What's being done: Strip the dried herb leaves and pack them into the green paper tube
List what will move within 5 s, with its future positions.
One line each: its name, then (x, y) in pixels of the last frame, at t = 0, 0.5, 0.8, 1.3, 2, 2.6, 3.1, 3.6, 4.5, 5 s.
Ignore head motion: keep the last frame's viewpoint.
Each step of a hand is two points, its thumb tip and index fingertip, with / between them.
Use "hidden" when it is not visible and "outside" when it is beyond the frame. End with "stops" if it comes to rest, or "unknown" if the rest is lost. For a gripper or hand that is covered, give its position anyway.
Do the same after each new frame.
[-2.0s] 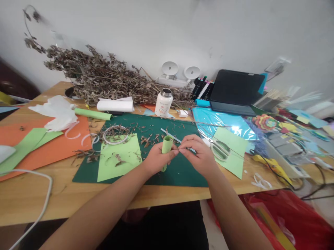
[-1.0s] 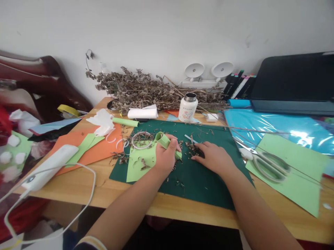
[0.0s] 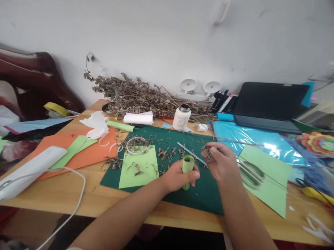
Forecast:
green paper tube: (187, 170) (192, 175) (192, 176) (194, 179) (197, 182) (196, 180) (196, 183) (198, 184) (200, 184) (172, 163)
pinch of dried herb leaves: (207, 154) (195, 164) (185, 173) (180, 178) (183, 181) (178, 176) (182, 180) hidden hidden hidden
left hand: (199, 173)/(197, 174) (205, 185)/(200, 183) (205, 185)/(202, 184) (207, 189)/(204, 185) (208, 189)/(204, 187) (208, 189)/(202, 186) (209, 192)/(199, 189) (210, 193)/(200, 190) (209, 193)/(201, 190) (175, 150)/(176, 160)
right hand: (209, 148)/(209, 146) (201, 162)/(198, 160) (198, 169)/(194, 170) (201, 175)/(197, 178) (210, 187)/(197, 184) (204, 180)/(200, 180) (206, 192)/(199, 187) (213, 200)/(201, 187) (228, 204)/(208, 187) (208, 169)/(208, 163)

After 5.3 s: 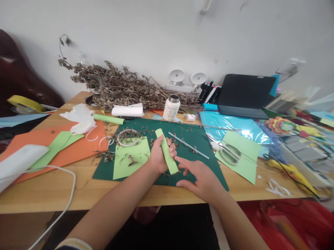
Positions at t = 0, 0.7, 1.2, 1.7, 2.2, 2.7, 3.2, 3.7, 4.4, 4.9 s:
green paper tube: (166, 151) (167, 152) (162, 147) (158, 143) (155, 140) (178, 152) (167, 141) (180, 154) (183, 160) (183, 161)
pinch of dried herb leaves: (175, 143) (175, 143) (175, 143) (175, 143) (175, 142) (192, 148) (199, 151) (204, 144) (190, 155) (189, 161)
left hand: (164, 135)/(168, 145) (165, 136)/(169, 145) (160, 134)/(164, 142) (154, 133)/(160, 140) (153, 130)/(158, 137) (183, 156)/(185, 153) (177, 143)/(176, 145) (186, 157)/(187, 157) (193, 164)/(189, 165) (193, 165)/(187, 166)
right hand: (179, 180)/(175, 160) (180, 171)/(177, 170) (199, 169)/(199, 172) (196, 153)/(194, 151) (178, 147)/(178, 147) (187, 151)/(185, 153) (192, 153)/(191, 156) (199, 146)/(197, 144) (194, 156)/(183, 147) (194, 161)/(188, 160)

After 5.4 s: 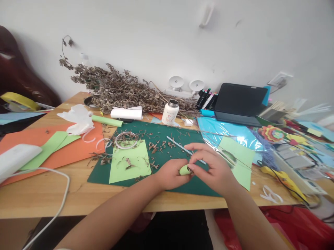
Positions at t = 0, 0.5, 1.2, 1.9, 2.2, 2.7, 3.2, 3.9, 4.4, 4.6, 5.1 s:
green paper tube: (184, 170) (185, 169) (186, 172) (186, 171) (186, 174) (181, 169) (164, 149) (176, 155) (173, 154) (175, 156) (163, 141)
pinch of dried herb leaves: (191, 170) (187, 169) (183, 169) (190, 168) (187, 169) hidden hidden hidden hidden hidden hidden
small dried herb sprig: hidden hidden hidden hidden hidden hidden (180, 164) (189, 157) (187, 160) (188, 160) (202, 147)
left hand: (192, 174)/(189, 175) (193, 175)/(192, 174) (192, 178)/(189, 177) (195, 176)/(189, 176) (193, 178)/(187, 178) (192, 173)/(185, 175) (173, 145)/(171, 149) (185, 159)/(184, 157) (184, 158)/(182, 160) (185, 159)/(182, 162) (174, 142)/(172, 144)
right hand: (193, 163)/(192, 165) (194, 175)/(190, 166) (196, 172)/(194, 173) (207, 178)/(199, 171) (200, 183)/(192, 175) (199, 177)/(189, 170) (183, 166)/(181, 166) (193, 161)/(189, 157) (191, 162)/(190, 164) (189, 161)/(189, 164) (202, 147)/(202, 147)

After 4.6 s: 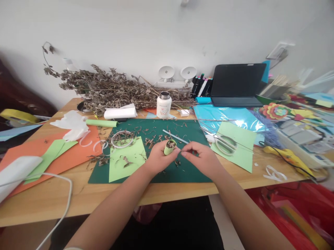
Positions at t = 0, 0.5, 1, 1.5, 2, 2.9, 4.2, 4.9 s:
green paper tube: (169, 149) (155, 136) (169, 148) (168, 151) (171, 152) (165, 146) (176, 160) (179, 164)
small dried herb sprig: (182, 151) (194, 137) (179, 140) (171, 149) hidden hidden hidden hidden
left hand: (178, 151)/(176, 154) (166, 136)/(164, 138) (177, 150)/(177, 148) (176, 152)/(171, 155) (177, 154)/(173, 157) (174, 147)/(169, 154) (187, 165)/(182, 168) (190, 168)/(182, 169)
right hand: (183, 152)/(183, 155) (194, 137)/(195, 137) (184, 137)/(185, 136) (178, 150)/(170, 151) (178, 148)/(174, 153) (197, 146)/(185, 140) (178, 148)/(176, 149) (187, 161)/(180, 163)

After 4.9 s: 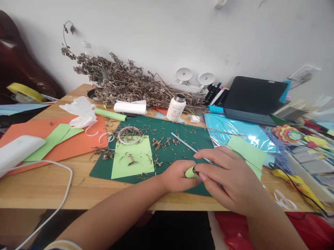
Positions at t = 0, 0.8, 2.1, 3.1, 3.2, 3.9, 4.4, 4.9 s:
green paper tube: (190, 172) (192, 171) hidden (194, 167) (194, 167) (189, 166) stops
translucent glue stick: (192, 149) (192, 149) (192, 149) (192, 149) (192, 149) (192, 149) (191, 146) (231, 118)
left hand: (202, 179)/(192, 179) (200, 178)/(196, 179) (201, 180)/(204, 177) (195, 172)/(195, 163) (195, 173)/(196, 161) (198, 170)/(197, 169) (197, 171)/(196, 167) (197, 170)/(197, 167)
right hand: (206, 173)/(196, 173) (202, 175)/(199, 171) (204, 172)/(204, 174) (192, 148)/(193, 145) (189, 147)/(191, 145) (195, 143)/(193, 144) (187, 144)/(189, 146) (221, 120)/(218, 120)

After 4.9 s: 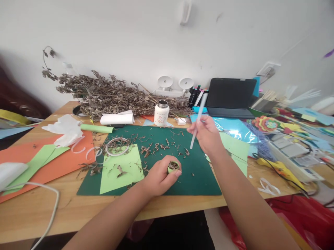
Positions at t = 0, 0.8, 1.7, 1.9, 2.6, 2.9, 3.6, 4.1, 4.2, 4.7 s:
green paper tube: (173, 168) (177, 171) (179, 171) (178, 172) (177, 173) (179, 172) (180, 174) (180, 175) (179, 175) (185, 177)
translucent glue stick: (198, 121) (219, 132) (198, 147) (213, 147) (194, 147) (216, 150) (202, 157) (209, 150) (202, 150) (203, 155)
left hand: (179, 172)/(179, 169) (183, 176)/(181, 171) (183, 177)/(183, 169) (183, 177)/(182, 169) (183, 179)/(183, 171) (183, 179)/(182, 170) (185, 180)/(186, 171) (185, 183)/(184, 172) (185, 183)/(184, 173) (188, 185)/(187, 174)
right hand: (196, 122)/(194, 123) (229, 128)/(212, 152) (230, 145)/(211, 167) (230, 143)/(211, 166) (220, 141)/(205, 165) (228, 147)/(211, 172) (216, 152)/(202, 177) (223, 150)/(205, 173) (220, 147)/(205, 170) (220, 144)/(205, 170)

